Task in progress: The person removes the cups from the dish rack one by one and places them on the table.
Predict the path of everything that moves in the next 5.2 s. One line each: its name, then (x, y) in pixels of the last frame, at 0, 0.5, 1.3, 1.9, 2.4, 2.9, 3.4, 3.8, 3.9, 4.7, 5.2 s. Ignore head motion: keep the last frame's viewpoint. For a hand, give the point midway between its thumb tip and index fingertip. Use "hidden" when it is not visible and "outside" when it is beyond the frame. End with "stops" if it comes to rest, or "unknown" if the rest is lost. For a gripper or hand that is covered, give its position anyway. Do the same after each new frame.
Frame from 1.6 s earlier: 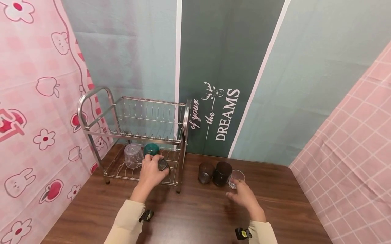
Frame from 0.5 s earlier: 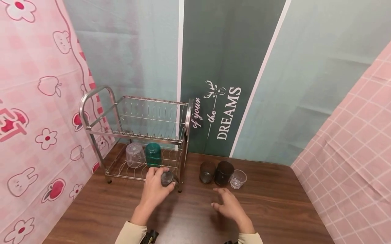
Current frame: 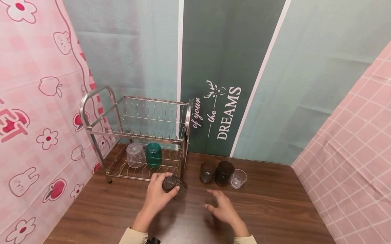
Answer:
smoky gray tumbler: (173, 185) (180, 191) (193, 195) (193, 195) (197, 195) (203, 193) (205, 192) (205, 190) (205, 190) (205, 185) (206, 184)
left hand: (178, 183) (181, 186) (187, 189) (187, 190) (179, 183) (168, 176) (162, 172) (160, 166) (160, 165) (156, 153) (156, 150)
right hand: (210, 200) (207, 196) (204, 195) (204, 196) (205, 195) (209, 190) (210, 187) (210, 184) stops

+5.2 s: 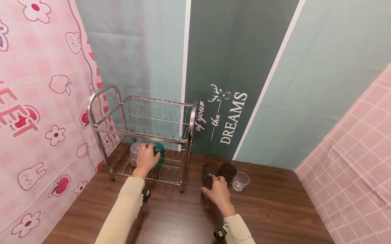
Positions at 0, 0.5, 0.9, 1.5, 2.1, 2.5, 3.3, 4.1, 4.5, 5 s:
teal tumbler: (158, 152) (158, 153) (158, 154) (159, 156) (162, 167) (163, 171) (172, 186) (181, 198) (185, 200) (191, 196)
left hand: (159, 150) (161, 148) (161, 148) (163, 151) (165, 162) (165, 168) (167, 181) (171, 191) (173, 194) (177, 194)
right hand: (212, 184) (211, 185) (210, 183) (208, 187) (210, 193) (209, 195) (202, 199) (198, 202) (197, 203) (204, 199)

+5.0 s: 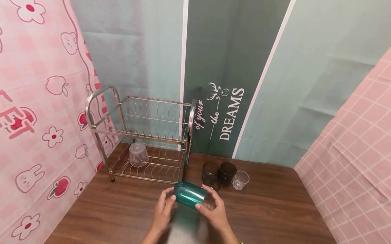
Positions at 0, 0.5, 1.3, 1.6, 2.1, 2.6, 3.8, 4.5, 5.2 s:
teal tumbler: (191, 195) (202, 192) (218, 187) (224, 183) (234, 180) (235, 184) (225, 187) stops
left hand: (177, 193) (164, 182) (149, 167) (145, 161) (141, 155) (141, 151) stops
right hand: (204, 199) (216, 191) (233, 180) (238, 178) (245, 177) (245, 181) (230, 182) (229, 180) (229, 179)

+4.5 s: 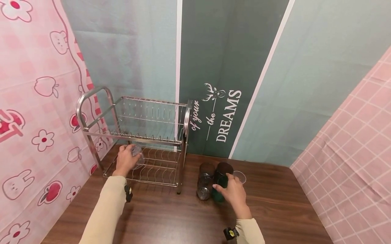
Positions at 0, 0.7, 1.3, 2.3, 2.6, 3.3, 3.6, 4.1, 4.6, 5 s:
large clear faceted cup: (136, 157) (137, 158) (138, 158) (143, 166) (147, 169) (155, 184) (158, 188) (168, 193) (175, 197) (177, 198)
left hand: (138, 150) (137, 150) (138, 150) (146, 159) (150, 162) (158, 176) (159, 180) (162, 184) (166, 189) (169, 191)
right hand: (225, 182) (226, 181) (227, 185) (221, 201) (218, 204) (203, 211) (199, 208) (191, 202) stops

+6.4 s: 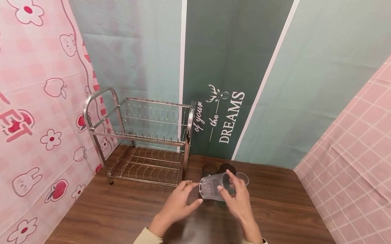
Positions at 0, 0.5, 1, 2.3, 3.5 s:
large clear faceted cup: (216, 187) (227, 186) (241, 187) (248, 194) (243, 196)
left hand: (203, 194) (211, 196) (217, 198) (230, 204) (229, 206)
right hand: (227, 181) (238, 179) (250, 181) (258, 190) (251, 190)

